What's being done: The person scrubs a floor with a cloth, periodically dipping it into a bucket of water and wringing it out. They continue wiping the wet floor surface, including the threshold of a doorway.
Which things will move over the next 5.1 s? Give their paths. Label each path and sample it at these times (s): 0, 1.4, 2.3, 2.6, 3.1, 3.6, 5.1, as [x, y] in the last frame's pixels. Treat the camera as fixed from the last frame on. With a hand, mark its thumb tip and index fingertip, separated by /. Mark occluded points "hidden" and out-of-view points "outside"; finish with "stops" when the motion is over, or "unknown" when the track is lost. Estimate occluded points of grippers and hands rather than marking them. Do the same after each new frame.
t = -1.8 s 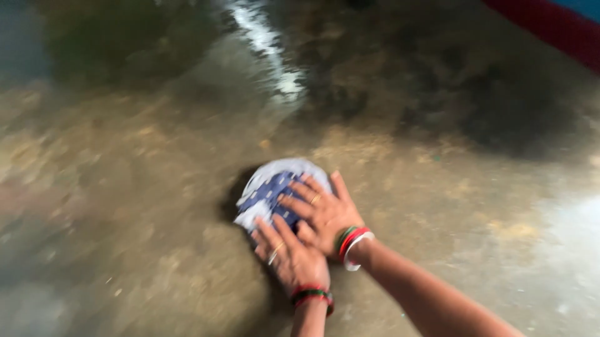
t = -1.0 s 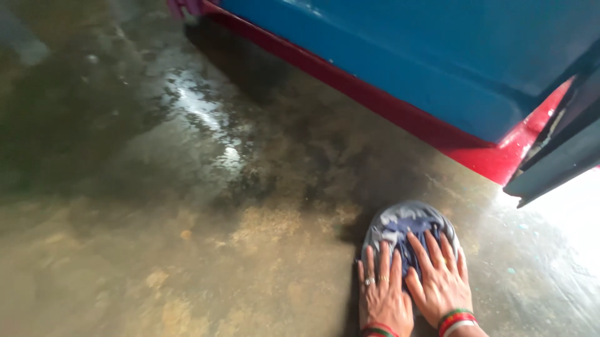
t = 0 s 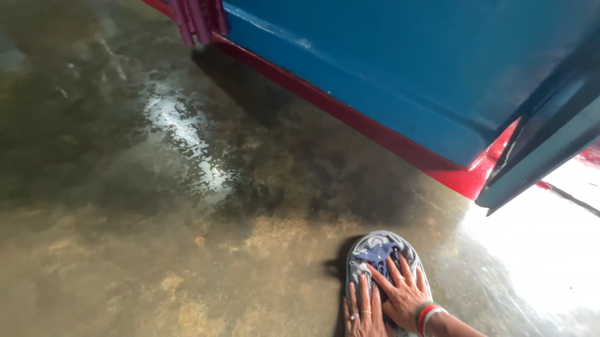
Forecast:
grey and navy cloth: [384, 271] [400, 213] [508, 206] [519, 214] [538, 204] [467, 142] [507, 185]
left hand: [382, 304]/[375, 283] [406, 237]/[385, 213] [508, 231]/[495, 203] [523, 240]/[509, 211] [528, 212]/[520, 187] [467, 145]/[455, 127] [503, 192]/[496, 171]
right hand: [386, 303]/[370, 265] [399, 224]/[386, 198] [508, 216]/[503, 190] [525, 228]/[524, 197] [530, 211]/[540, 186] [460, 144]/[456, 126] [502, 189]/[503, 169]

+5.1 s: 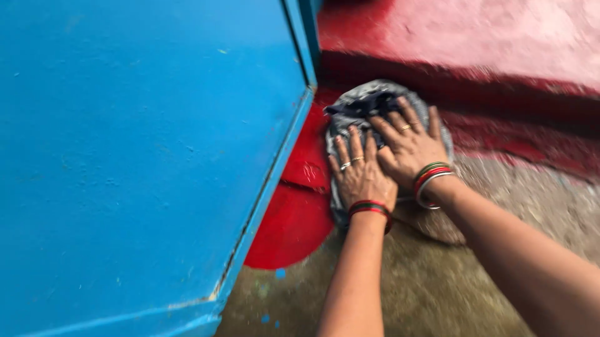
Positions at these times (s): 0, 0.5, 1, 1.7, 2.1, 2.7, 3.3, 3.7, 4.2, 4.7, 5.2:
grey and navy cloth: [384, 142] [419, 156] outside [553, 242] [499, 206] [298, 193] [593, 254] [365, 218] [343, 304] [503, 209] outside
left hand: [381, 159]/[362, 129] [431, 177]/[417, 142] outside [552, 255]/[566, 228] [466, 219]/[482, 198] [302, 214]/[277, 186] [563, 284]/[580, 250] [375, 260]/[355, 235] [369, 336]/[334, 320] [497, 258]/[470, 219] outside
right hand: [381, 150]/[372, 117] [431, 167]/[430, 130] outside [556, 255]/outside [483, 204]/[534, 186] [305, 209]/[293, 176] [592, 251]/outside [354, 231]/[353, 191] [339, 328]/[329, 289] [486, 233]/[486, 192] outside

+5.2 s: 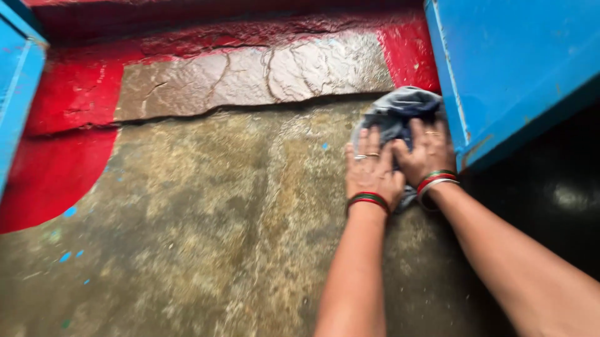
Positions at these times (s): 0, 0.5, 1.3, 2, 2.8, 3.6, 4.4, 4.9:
grey and navy cloth: [401, 136] [409, 213] outside [410, 260] outside [396, 284] outside outside
left hand: [398, 175]/[386, 140] [389, 242]/[384, 207] outside [399, 311]/[386, 266] outside [382, 333]/[366, 294] outside outside
right hand: [395, 147]/[413, 123] [394, 215]/[417, 197] outside/[71, 320] [400, 272]/[412, 242] outside [386, 291]/[398, 261] outside outside

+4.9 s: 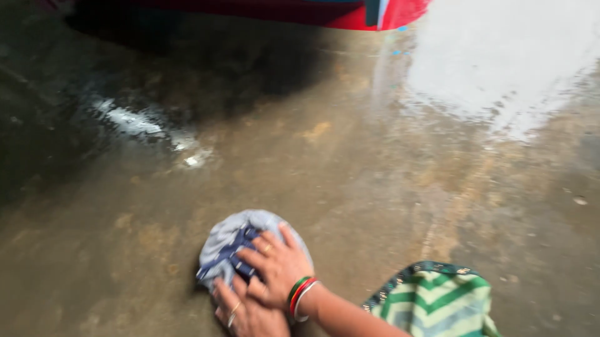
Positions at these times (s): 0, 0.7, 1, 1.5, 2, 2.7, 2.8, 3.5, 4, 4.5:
grey and navy cloth: [251, 255] outside outside [551, 190] [364, 216] [535, 222] [570, 239] [563, 255] [297, 230] [471, 233]
left hand: [268, 282]/[241, 275] outside outside [521, 216]/[524, 184] [342, 240]/[331, 215] [518, 237]/[536, 207] [552, 254]/[581, 222] [517, 265]/[517, 243] [283, 255]/[273, 231] [456, 254]/[447, 225]
right hand: [252, 286]/[241, 253] outside outside [525, 199]/[562, 178] [339, 239]/[351, 208] [518, 233]/[538, 208] [556, 250]/[578, 227] [521, 250]/[557, 235] [285, 253]/[297, 227] [462, 253]/[473, 228]

